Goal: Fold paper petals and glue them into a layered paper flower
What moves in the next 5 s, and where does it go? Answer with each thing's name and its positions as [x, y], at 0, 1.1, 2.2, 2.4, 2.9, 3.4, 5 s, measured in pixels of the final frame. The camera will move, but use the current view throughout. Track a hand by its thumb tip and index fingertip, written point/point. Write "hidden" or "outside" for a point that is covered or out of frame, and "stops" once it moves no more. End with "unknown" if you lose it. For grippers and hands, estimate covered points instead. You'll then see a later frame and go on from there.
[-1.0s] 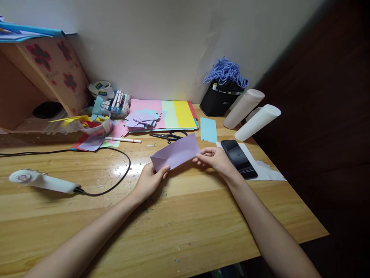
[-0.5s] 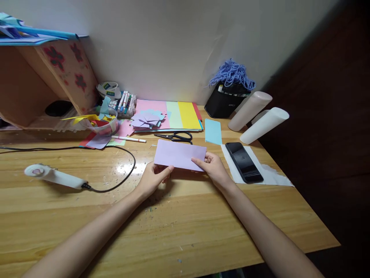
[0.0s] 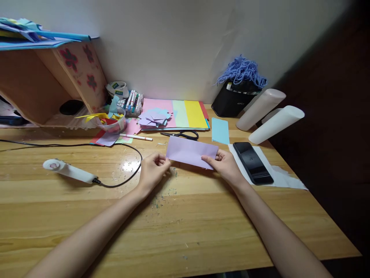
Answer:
left hand: [171, 161]/[169, 164] [166, 153]/[166, 154] [167, 153]/[166, 159] [167, 153]/[166, 159] [167, 153]/[166, 159] [167, 153]/[166, 159] [162, 150]/[159, 148]
right hand: [201, 157]/[201, 152] [197, 155]/[195, 158] [197, 156]/[192, 159] [197, 157]/[192, 160] [196, 158]/[191, 160] [196, 158]/[191, 158] [199, 155]/[198, 155]

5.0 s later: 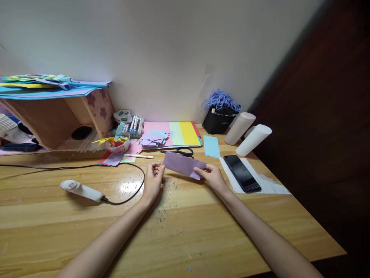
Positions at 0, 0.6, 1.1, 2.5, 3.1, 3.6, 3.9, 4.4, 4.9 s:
lavender paper sheet: [184, 165] [179, 174] [169, 188] [170, 185] [172, 183] [175, 191] [174, 192] [166, 215] [169, 199]
left hand: [164, 167]/[161, 165] [170, 183]/[176, 184] [158, 199]/[167, 198] [163, 187]/[154, 171] [158, 184]/[154, 169] [162, 187]/[161, 184] [161, 188]/[161, 185] [166, 197]/[165, 201] [162, 186]/[162, 191]
right hand: [195, 169]/[195, 170] [193, 172]/[196, 179] [191, 186]/[178, 178] [180, 184]/[181, 183] [187, 175]/[191, 176] [187, 179]/[190, 171] [186, 180]/[189, 177] [175, 193]/[176, 192] [172, 195]/[170, 186]

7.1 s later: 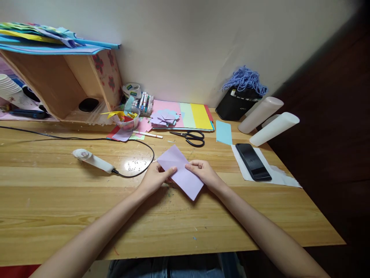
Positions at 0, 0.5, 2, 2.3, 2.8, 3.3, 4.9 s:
lavender paper sheet: [180, 172] [178, 188] [177, 174] [173, 181] [190, 166] [184, 163] [181, 163]
left hand: [177, 168]/[176, 171] [176, 170]/[172, 175] [172, 165]/[172, 173] [172, 166]/[174, 170] [163, 164]/[162, 168] [172, 173]/[174, 174] unknown
right hand: [186, 166]/[184, 170] [182, 176]/[186, 184] [196, 157]/[193, 154] [185, 171]/[184, 173] [204, 155]/[201, 155] [196, 159]/[193, 155] [197, 177]/[191, 176]

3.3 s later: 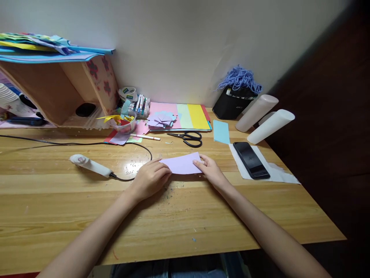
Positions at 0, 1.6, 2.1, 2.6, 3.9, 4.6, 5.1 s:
right hand: [193, 160]/[190, 156] [195, 178]/[189, 177] [193, 169]/[201, 170] [193, 169]/[202, 170] [194, 166]/[200, 168] [189, 176]/[182, 176] [201, 174]/[198, 180]

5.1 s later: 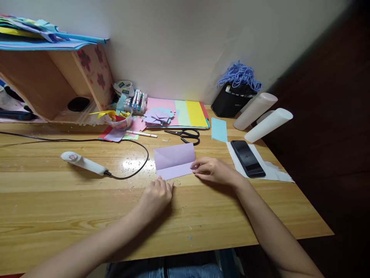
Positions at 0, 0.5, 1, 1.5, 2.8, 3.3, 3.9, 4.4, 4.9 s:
lavender paper sheet: [175, 161] [174, 160] [173, 161] [181, 173] [176, 171] [172, 172] [173, 172] [177, 171] [173, 169]
left hand: [171, 185]/[165, 187] [170, 180]/[169, 180] [168, 174]/[168, 173] [165, 171]/[163, 175] [170, 168]/[170, 157] [167, 169]/[172, 155] [175, 174]/[173, 158] [178, 182]/[176, 161] [174, 187]/[179, 172]
right hand: [198, 173]/[195, 178] [190, 173]/[188, 175] [197, 166]/[192, 165] [206, 162]/[202, 160] [185, 161]/[180, 157] [183, 170]/[173, 163] [183, 173]/[173, 164] [195, 173]/[189, 172] [183, 170]/[176, 162]

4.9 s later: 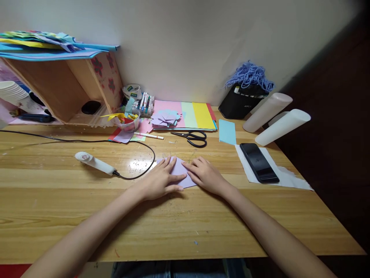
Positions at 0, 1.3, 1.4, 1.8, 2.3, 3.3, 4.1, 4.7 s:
left hand: [181, 189]/[186, 175] [172, 172]/[178, 160] [172, 172]/[178, 161] [173, 174]/[179, 162] [188, 199]/[180, 169] [185, 183]/[174, 180] [174, 170]/[173, 170] [173, 177]/[178, 175]
right hand: [190, 173]/[182, 164] [187, 172]/[179, 161] [187, 172]/[179, 161] [187, 172]/[178, 161] [187, 172]/[179, 162] [179, 165]/[177, 165] [187, 166]/[185, 166] [190, 173]/[186, 175]

